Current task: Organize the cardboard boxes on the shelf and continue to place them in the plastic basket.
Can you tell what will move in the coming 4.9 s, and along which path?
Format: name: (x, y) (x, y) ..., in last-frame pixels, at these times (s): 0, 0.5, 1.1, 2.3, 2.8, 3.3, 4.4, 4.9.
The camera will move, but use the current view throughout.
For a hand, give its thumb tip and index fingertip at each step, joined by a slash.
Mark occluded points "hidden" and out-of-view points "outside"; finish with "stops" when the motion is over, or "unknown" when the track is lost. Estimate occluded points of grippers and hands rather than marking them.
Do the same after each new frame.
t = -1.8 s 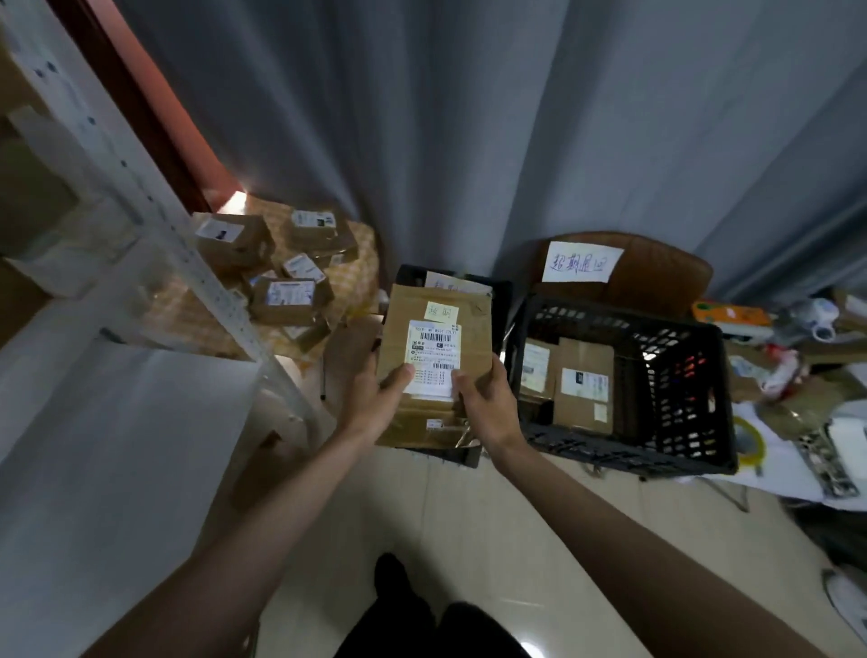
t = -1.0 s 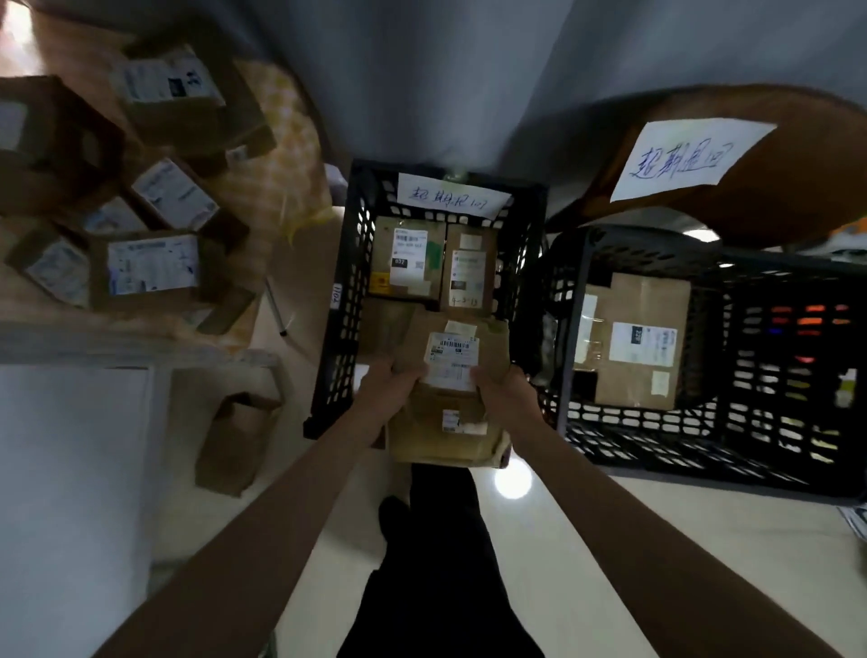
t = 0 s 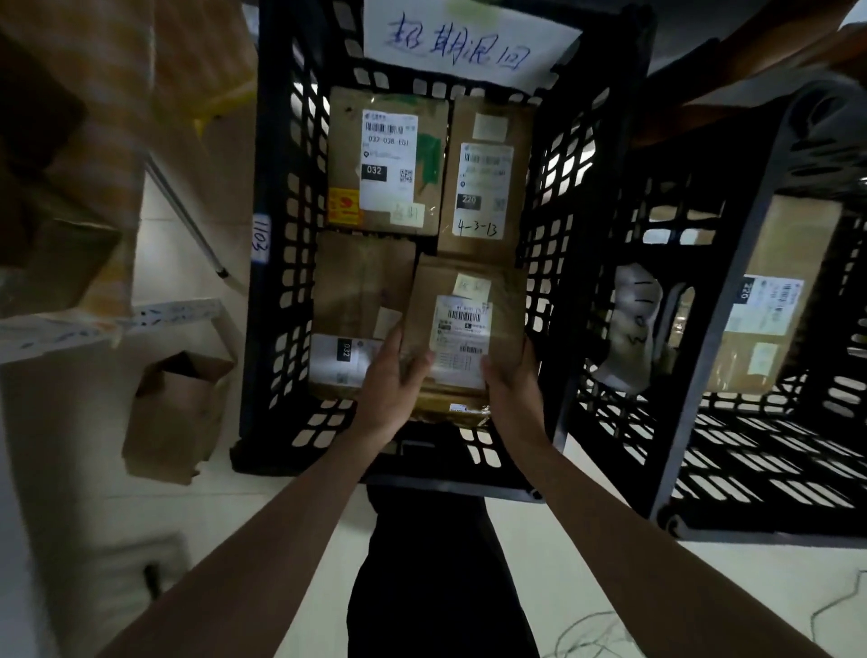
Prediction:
flat cardboard box with white label and yellow note: (462, 335) (459, 340) (464, 337) (472, 377) stops
left hand: (431, 351)/(418, 321) (423, 363)/(403, 320) (434, 393)/(406, 320) unknown
right hand: (484, 354)/(519, 332) (483, 371)/(518, 339) (488, 378)/(524, 342) unknown

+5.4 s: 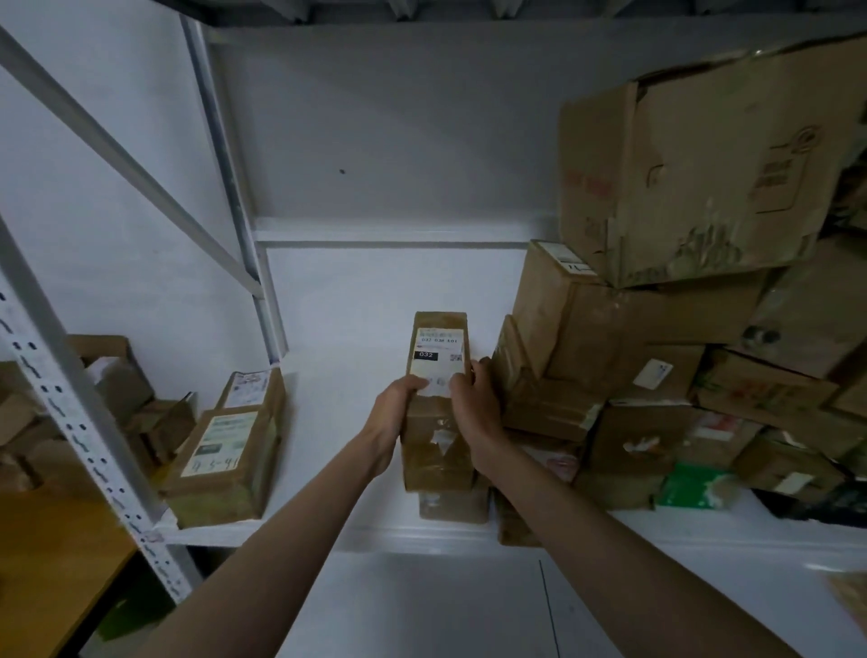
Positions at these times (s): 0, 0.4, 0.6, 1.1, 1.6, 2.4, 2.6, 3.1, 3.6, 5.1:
long narrow cardboard box with 032 label: (438, 397) (397, 370) (357, 419) outside hidden hidden hidden hidden hidden hidden
left hand: (426, 381)/(436, 378) (378, 367)/(395, 353) (331, 424)/(354, 394) outside/(458, 645) unknown
right hand: (455, 380)/(461, 358) (428, 363)/(440, 326) (385, 426)/(410, 378) outside unknown

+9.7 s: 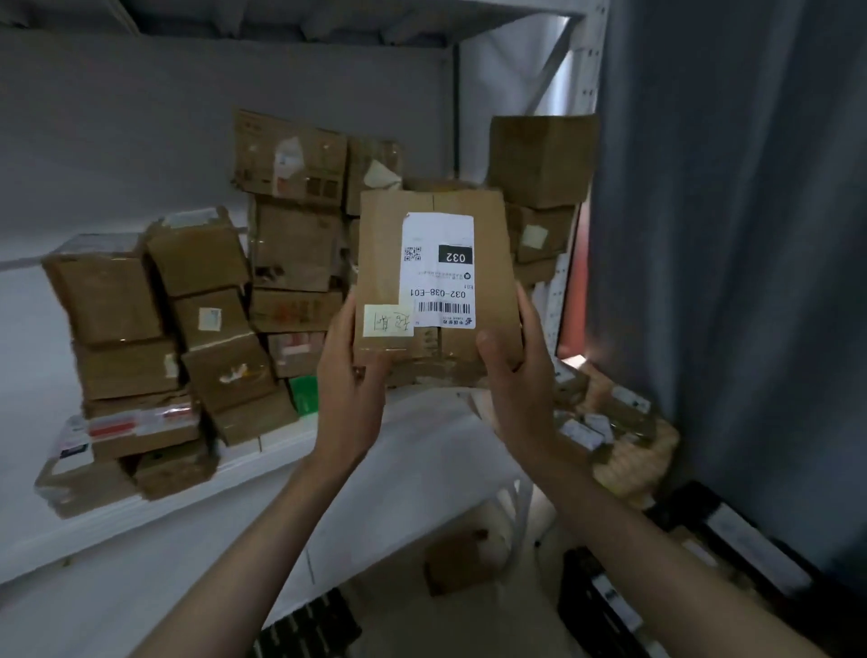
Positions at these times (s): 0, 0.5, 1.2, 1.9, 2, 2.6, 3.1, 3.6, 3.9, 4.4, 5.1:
large cardboard box with 032 label and yellow note: (433, 282) (623, 425) (738, 564) (726, 546) (727, 538) (721, 537) (700, 545) (693, 545) (693, 545) (693, 545) hidden
left hand: (385, 328)/(364, 286) (587, 450)/(567, 399) (731, 554)/(722, 519) (732, 519)/(720, 507) (729, 511)/(717, 500) (711, 530)/(706, 511) (678, 547)/(671, 505) (709, 458)/(690, 452) (710, 400)/(685, 394) (659, 335)/(630, 311) (414, 355)/(371, 331)
right hand: (485, 322)/(518, 279) (648, 467)/(698, 453) (783, 589)/(823, 598) (760, 551)/(789, 575) (756, 542)/(786, 567) (732, 540)/(757, 561) (702, 554)/(729, 566) (732, 479)/(745, 476) (736, 402)/(742, 394) (696, 331)/(687, 320) (461, 339)/(456, 307)

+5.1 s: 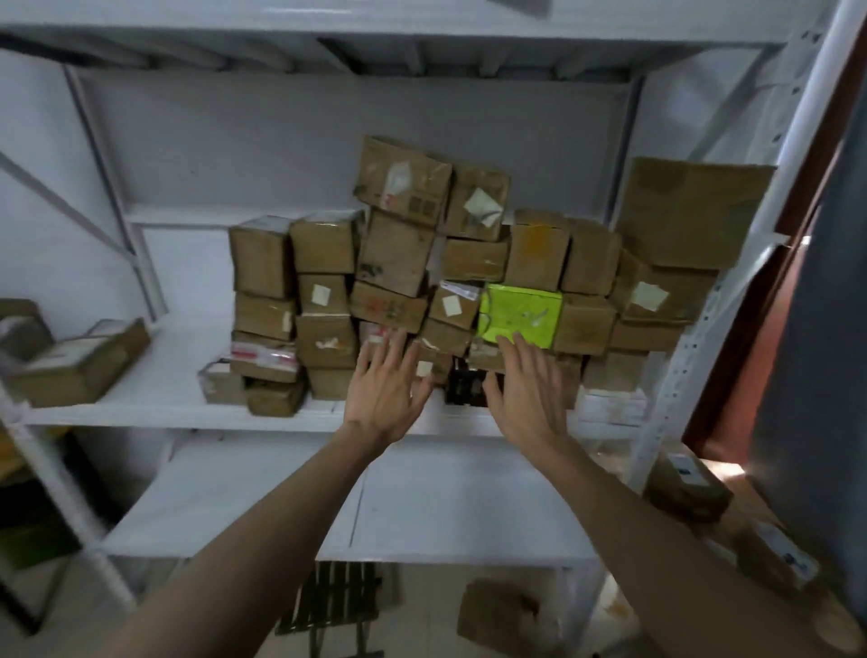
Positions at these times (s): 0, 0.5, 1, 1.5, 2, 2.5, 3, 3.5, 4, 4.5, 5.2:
small cardboard box marked 4-3-5 in blue: (261, 256) (261, 256) (257, 251) (255, 248) (219, 208) (184, 224) (93, 276) (105, 313) (149, 306) (153, 316) (135, 322)
left hand: (431, 373)/(414, 340) (252, 288)/(240, 257) (238, 217)/(230, 214) (226, 227)/(251, 243) (198, 216)/(214, 210) (161, 245)/(178, 221) (65, 289)/(93, 272) (90, 314)/(100, 309) (137, 298)/(146, 302) (141, 311)/(138, 321) (138, 288)/(139, 272)
right hand: (492, 376)/(503, 344) (313, 292)/(331, 260) (271, 241)/(287, 228) (265, 229)/(284, 237) (228, 217)/(245, 213) (210, 249)/(230, 231) (119, 293)/(135, 278) (121, 316)/(129, 309) (161, 305)/(171, 304) (158, 316)/(175, 314) (146, 282)/(162, 264)

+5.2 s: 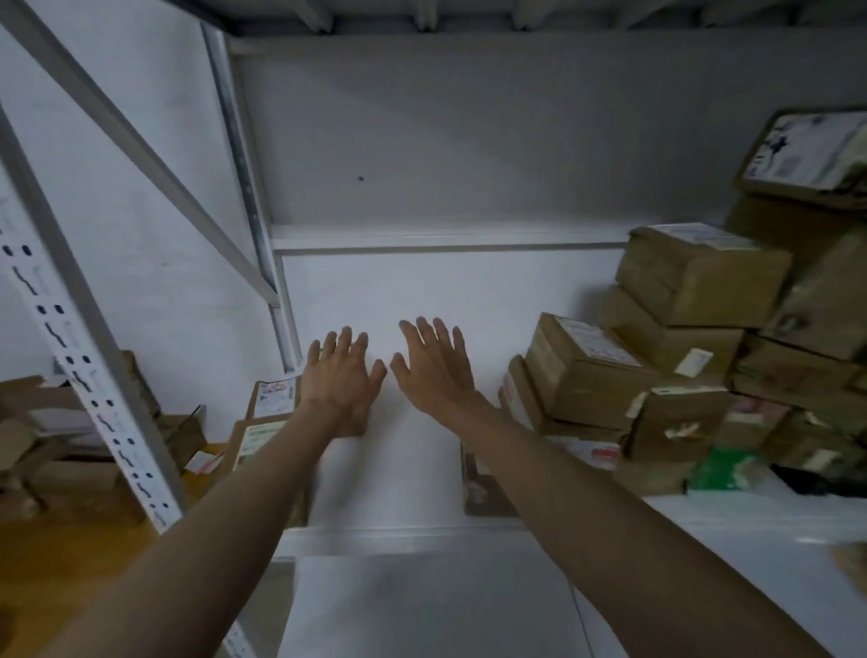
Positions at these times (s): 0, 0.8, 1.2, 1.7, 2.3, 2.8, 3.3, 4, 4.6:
small cardboard box with red handwriting on its label: (591, 370) (580, 368) (574, 366) (574, 336) (538, 345) (662, 401) (572, 425) (367, 445) (333, 464)
left hand: (378, 359)/(361, 330) (586, 340)/(546, 326) (568, 352)/(569, 367) (572, 340)/(570, 334) (528, 374)/(517, 343) (669, 441)/(642, 396) (586, 499)/(564, 435) (331, 444)/(325, 437) (305, 456)/(299, 431)
right hand: (399, 351)/(406, 320) (644, 363)/(646, 336) (631, 355)/(626, 357) (642, 352)/(645, 324) (595, 389)/(602, 358) (758, 475)/(754, 419) (656, 498)/(648, 440) (377, 447)/(389, 437) (332, 451)/(357, 445)

